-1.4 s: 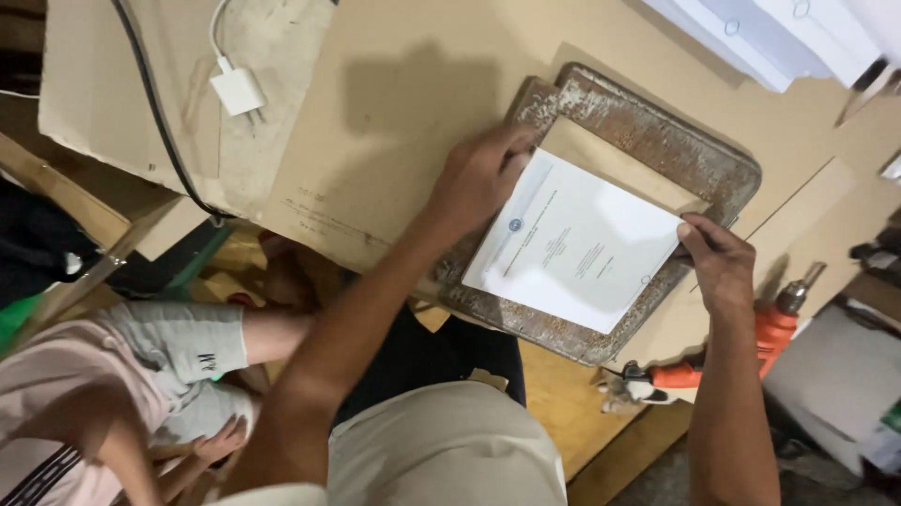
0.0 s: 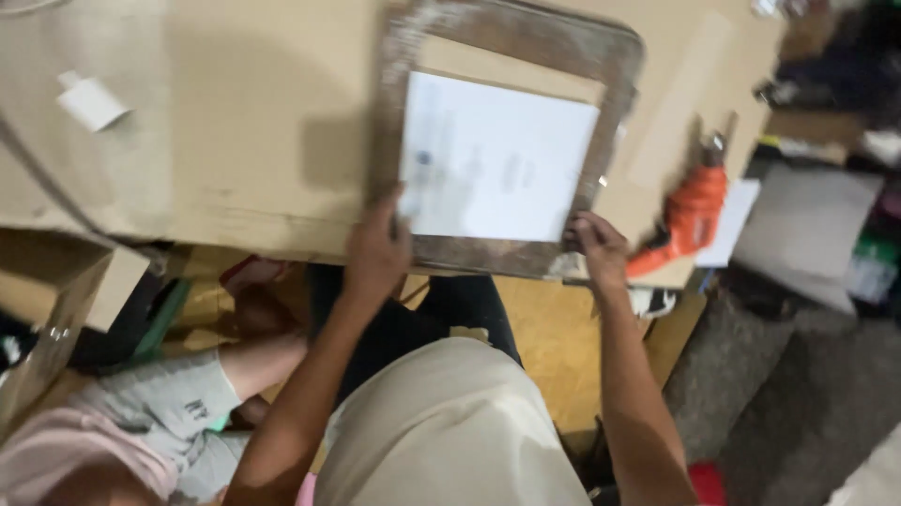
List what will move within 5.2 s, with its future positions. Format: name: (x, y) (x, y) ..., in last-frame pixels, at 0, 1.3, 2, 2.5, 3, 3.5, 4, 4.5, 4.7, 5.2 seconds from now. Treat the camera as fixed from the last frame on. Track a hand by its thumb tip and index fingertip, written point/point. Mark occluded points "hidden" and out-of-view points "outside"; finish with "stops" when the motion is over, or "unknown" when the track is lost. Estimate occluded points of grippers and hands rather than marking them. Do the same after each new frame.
orange electric drill: (694, 211) (694, 211) (694, 211) (694, 211) (694, 211) (693, 217) (730, 258) (651, 348) (649, 342) (646, 333)
left hand: (402, 220)/(401, 188) (515, 208)/(524, 156) (522, 206)/(523, 153) (527, 204)/(533, 153) (527, 207)/(531, 155) (544, 226)/(547, 181) (550, 231)/(550, 174) (551, 237)/(548, 171) stops
right hand: (579, 220)/(579, 211) (544, 234)/(551, 223) (548, 216)/(560, 203) (566, 205)/(568, 195) (548, 254)/(547, 249) (679, 243)/(663, 234) (691, 286)/(709, 272) (631, 393)/(643, 394) (630, 386)/(641, 383) (629, 380)/(643, 377)

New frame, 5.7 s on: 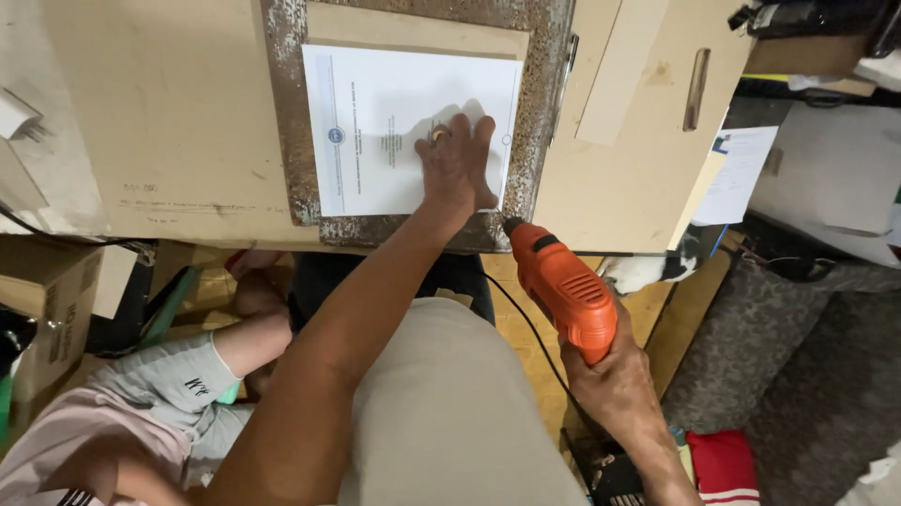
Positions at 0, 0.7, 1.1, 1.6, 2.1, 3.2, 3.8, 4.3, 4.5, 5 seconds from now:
orange electric drill: (565, 288) (560, 274) (555, 267) (551, 279) (540, 334) (491, 310) (484, 297) (471, 281) stops
left hand: (488, 199)/(482, 135) (487, 200)/(481, 138) (486, 197)/(481, 136) (491, 198)/(486, 136) (485, 195)/(482, 128) (428, 193)/(442, 130) (428, 195)/(445, 131) (428, 185)/(442, 133) stops
right hand: (570, 343)/(595, 288) (568, 341)/(590, 273) (564, 336)/(586, 267) (559, 340)/(598, 274) (540, 387)/(574, 349) (499, 364)/(534, 316) (495, 356)/(534, 296) (488, 345)/(526, 282) (490, 346)/(525, 278) (483, 344)/(515, 280)

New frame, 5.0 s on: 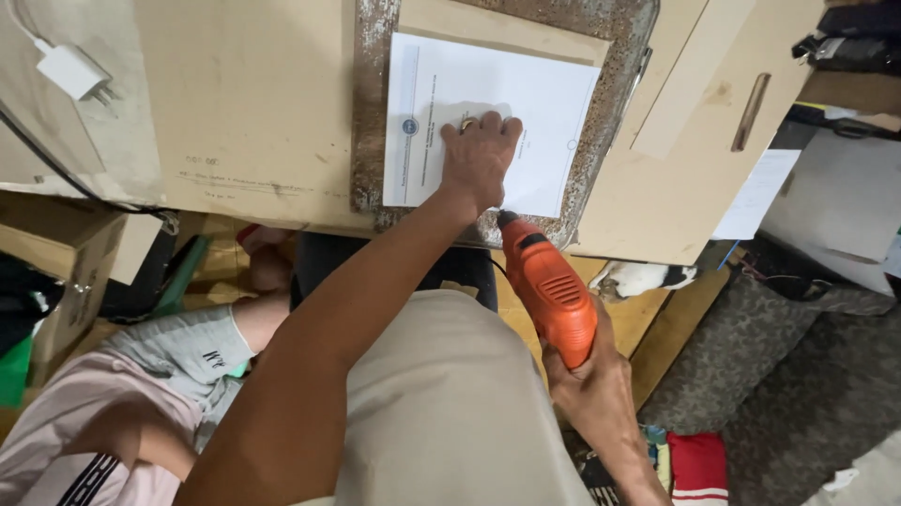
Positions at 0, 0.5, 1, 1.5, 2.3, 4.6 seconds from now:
orange electric drill: (550, 288) (535, 323) (516, 310) (514, 307) (509, 296) (570, 344)
left hand: (488, 183)/(510, 134) (459, 172)/(485, 136) (446, 175)/(464, 125) (442, 183)/(464, 125) (439, 187)/(464, 125) outside
right hand: (550, 348)/(583, 289) (531, 384)/(565, 327) (515, 374)/(554, 311) (515, 371)/(551, 308) (511, 361)/(547, 295) (550, 219)/(564, 225)

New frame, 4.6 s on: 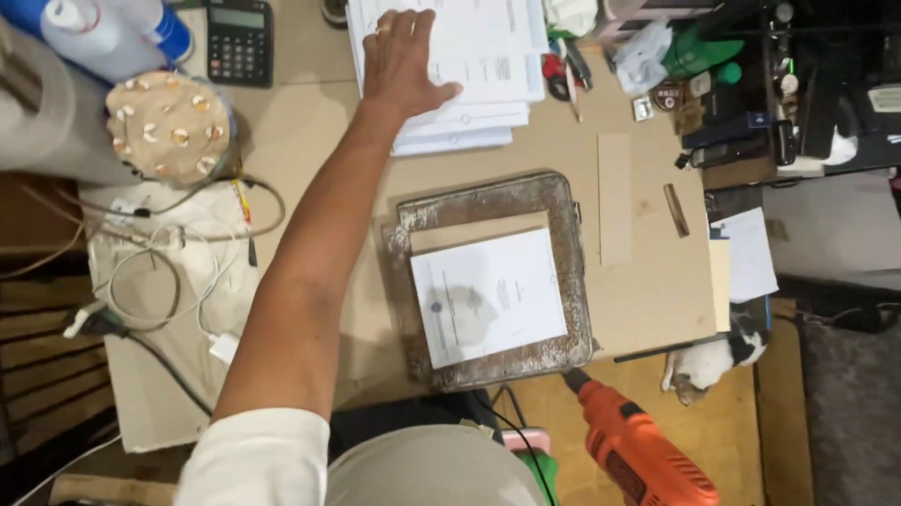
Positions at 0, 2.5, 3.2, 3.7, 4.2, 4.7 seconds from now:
orange electric drill: (636, 447) (712, 473) (706, 436) (692, 436) (572, 467) (515, 448)
short flat metal bar: (676, 209) (676, 209) (633, 178) hidden hidden hidden
left hand: (457, 94)/(434, 25) (632, 191)/(646, 181) (632, 175)/(635, 171) (444, 212)/(446, 212) (446, 353)/(439, 332) (440, 358)/(444, 323)
right hand: (567, 339)/(580, 340) outside/(694, 493) (720, 367)/(715, 364) (682, 482)/(681, 474) outside outside/(537, 490)

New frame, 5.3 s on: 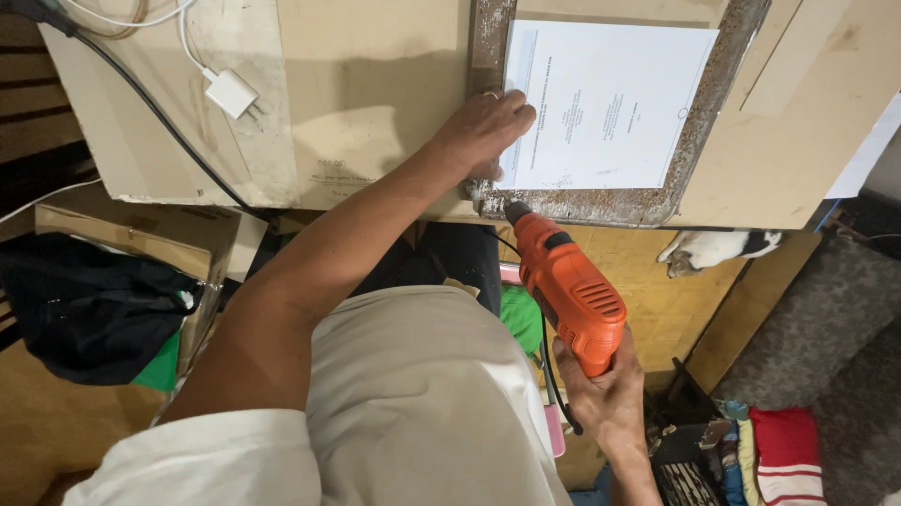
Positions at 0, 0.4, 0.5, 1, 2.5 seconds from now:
orange electric drill: (572, 288) (571, 287) (572, 288) (570, 288) (556, 275)
right hand: (562, 347)/(585, 330) (559, 346)/(583, 330) (560, 347)/(584, 331) (560, 345)/(588, 326) (550, 336)/(591, 280)

